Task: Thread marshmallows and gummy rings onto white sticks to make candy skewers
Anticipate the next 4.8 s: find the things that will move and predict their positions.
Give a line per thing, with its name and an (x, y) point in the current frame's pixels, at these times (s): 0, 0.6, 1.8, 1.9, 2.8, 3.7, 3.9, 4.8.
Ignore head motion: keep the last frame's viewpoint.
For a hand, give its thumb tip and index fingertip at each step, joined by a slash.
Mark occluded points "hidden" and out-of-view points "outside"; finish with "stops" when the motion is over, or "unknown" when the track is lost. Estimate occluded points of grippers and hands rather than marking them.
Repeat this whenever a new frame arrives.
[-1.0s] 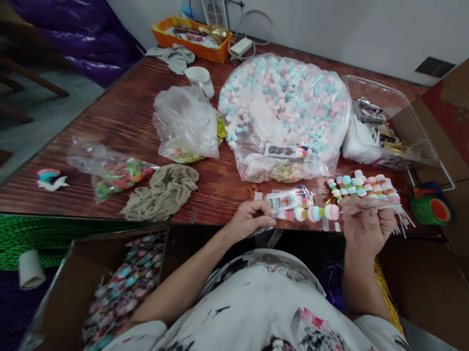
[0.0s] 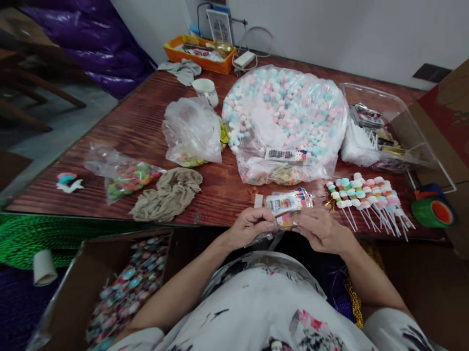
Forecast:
pink-ended marshmallow skewer: (312, 241) (312, 252) (310, 217) (313, 212) (298, 229) (286, 242) (284, 245) (294, 236)
clear printed candy wrapper: (278, 225) (282, 232) (274, 227) (275, 226) (270, 231) (268, 230) (258, 247) (261, 240)
left hand: (275, 227)/(274, 230) (274, 239)/(276, 244) (271, 221)/(266, 222) (272, 222)/(266, 222) (275, 220)/(268, 225) (267, 224)/(273, 223) (264, 234)/(272, 234) (260, 233)/(261, 233)
right hand: (298, 228)/(289, 230) (295, 228)/(299, 239) (364, 220)/(359, 216) (369, 219)/(366, 215) (340, 248)/(333, 246) (280, 225)/(274, 228) (278, 232)/(274, 239) (334, 227)/(329, 226)

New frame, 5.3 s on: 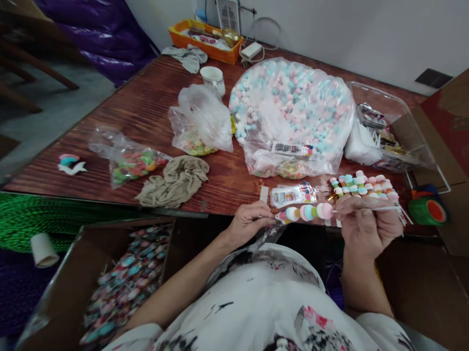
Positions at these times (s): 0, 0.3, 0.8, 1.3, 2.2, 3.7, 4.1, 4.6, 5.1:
pink-ended marshmallow skewer: (307, 213) (307, 219) (291, 216) (292, 220) (289, 222) (282, 209) (286, 209) (283, 203) (282, 207)
clear printed candy wrapper: (271, 230) (272, 230) (268, 230) (270, 231) (274, 229) (268, 213) (275, 216) (274, 206) (274, 208)
left hand: (275, 221)/(276, 223) (275, 222)/(278, 224) (272, 220)/(273, 221) (273, 224)/(277, 223) (284, 239)/(286, 228) (279, 225)/(277, 218) (280, 225)/(282, 214) (284, 219)/(282, 210) (271, 210)/(284, 198)
right hand: (360, 209)/(357, 210) (354, 220)/(350, 215) (333, 216)/(331, 213) (330, 220)/(331, 216) (317, 209)/(317, 210) (312, 205)/(313, 204) (318, 198)/(318, 201) (321, 205)/(326, 193) (306, 211)/(306, 216)

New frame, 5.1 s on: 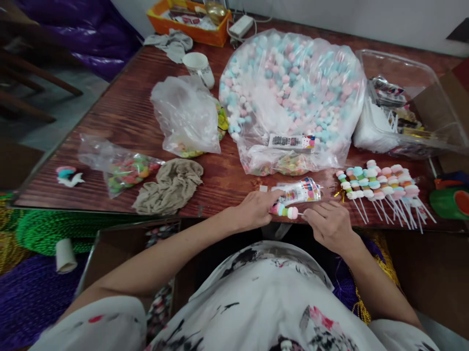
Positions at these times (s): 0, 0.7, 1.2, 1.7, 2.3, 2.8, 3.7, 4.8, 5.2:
pink-ended marshmallow skewer: (281, 210) (273, 215) (273, 207) (271, 209) (262, 203) (255, 202) (253, 209) (275, 212) (268, 229)
clear printed candy wrapper: (273, 210) (268, 217) (264, 206) (268, 210) (260, 203) (253, 202) (254, 209) (275, 210) (269, 227)
left hand: (269, 213)/(284, 199) (274, 233)/(279, 218) (263, 214)/(274, 192) (262, 209)/(269, 207) (255, 207)/(259, 209) (265, 204)/(266, 202) (254, 212)/(257, 207) (278, 197)/(282, 199) (280, 213)/(278, 217)
right hand: (307, 215)/(308, 220) (299, 218)/(295, 217) (298, 214)/(296, 219) (286, 213)/(286, 221) (289, 212)/(285, 213) (274, 209)/(275, 220) (290, 213)/(285, 216) (287, 198)/(284, 198) (282, 204)/(276, 208)

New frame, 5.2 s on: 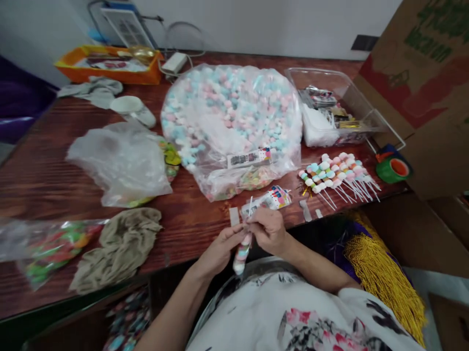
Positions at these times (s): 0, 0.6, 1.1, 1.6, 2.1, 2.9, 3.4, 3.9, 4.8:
pink-ended marshmallow skewer: (242, 253) (241, 257) (240, 254) (245, 256) (251, 258) (249, 251) (248, 248) (245, 251) (256, 245)
clear printed candy wrapper: (243, 251) (242, 255) (241, 253) (262, 236) (253, 253) (250, 248) (250, 246) (246, 248) (256, 245)
gold twist tie: hidden hidden hidden (307, 192) (300, 201) (283, 211) (267, 220) (266, 227) (251, 226)
left hand: (250, 233)/(252, 237) (260, 238)/(254, 247) (259, 235)/(254, 246) (262, 240)/(261, 251) (262, 242)/(261, 252) (257, 238)/(259, 245) (263, 229)/(264, 233) (257, 230)/(257, 234) (258, 232)/(257, 247)
right hand: (251, 223)/(246, 229) (269, 230)/(258, 235) (264, 235)/(256, 230) (313, 200)/(308, 196) (316, 200)/(311, 197) (298, 179)/(295, 179) (266, 229)/(265, 233) (280, 230)/(280, 233) (265, 231)/(253, 230)

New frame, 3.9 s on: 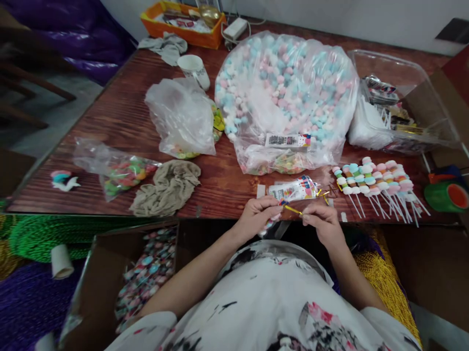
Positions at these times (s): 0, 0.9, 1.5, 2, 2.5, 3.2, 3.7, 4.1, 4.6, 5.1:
pink-ended marshmallow skewer: (268, 225) (278, 223) (281, 226) (252, 259) (253, 256) (263, 252) (202, 235) hidden hidden hidden
clear printed candy wrapper: (270, 223) (278, 223) (281, 226) (255, 259) (256, 258) (262, 250) (200, 241) hidden hidden hidden
gold twist tie: (292, 210) (278, 204) (285, 211) (282, 245) (277, 266) hidden hidden hidden hidden hidden
white-ended marshmallow skewer: (341, 180) (341, 180) (341, 180) (341, 180) (341, 180) (341, 180) (341, 180) (341, 180) (341, 180) (352, 175)
left hand: (284, 210)/(281, 214) (283, 212)/(278, 226) (291, 222)/(285, 233) (279, 267)/(278, 265) (268, 269)/(265, 260) (266, 236)/(264, 192) (202, 256)/(198, 223) (192, 291)/(190, 256) (296, 194)/(297, 194) (294, 191)/(296, 194)
right hand: (305, 218)/(304, 220) (289, 214)/(279, 209) (289, 224)/(291, 225) (290, 269)/(285, 269) (280, 265)/(282, 267) (269, 227)/(266, 235) (196, 271)/(197, 274) (229, 253)/(224, 251) (357, 213)/(352, 209) (368, 190)/(364, 187)

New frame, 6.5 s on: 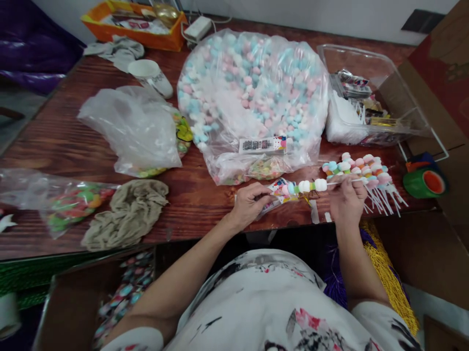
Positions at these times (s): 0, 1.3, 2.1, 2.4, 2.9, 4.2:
white-ended marshmallow skewer: (303, 186) (285, 198) (279, 205) (279, 204) (275, 213) (269, 209)
clear printed candy wrapper: (272, 198) (273, 201) (276, 206) (280, 202) (277, 211) (265, 210)
left hand: (273, 197)/(273, 198) (284, 214)/(285, 186) (281, 210)/(287, 186) (280, 209)/(286, 184) (284, 225)/(291, 192) (273, 212)/(267, 214)
right hand: (347, 179)/(342, 184) (324, 195)/(318, 196) (307, 196)/(304, 198) (296, 196)/(295, 206) (294, 210)/(290, 215) (299, 202)/(292, 205)

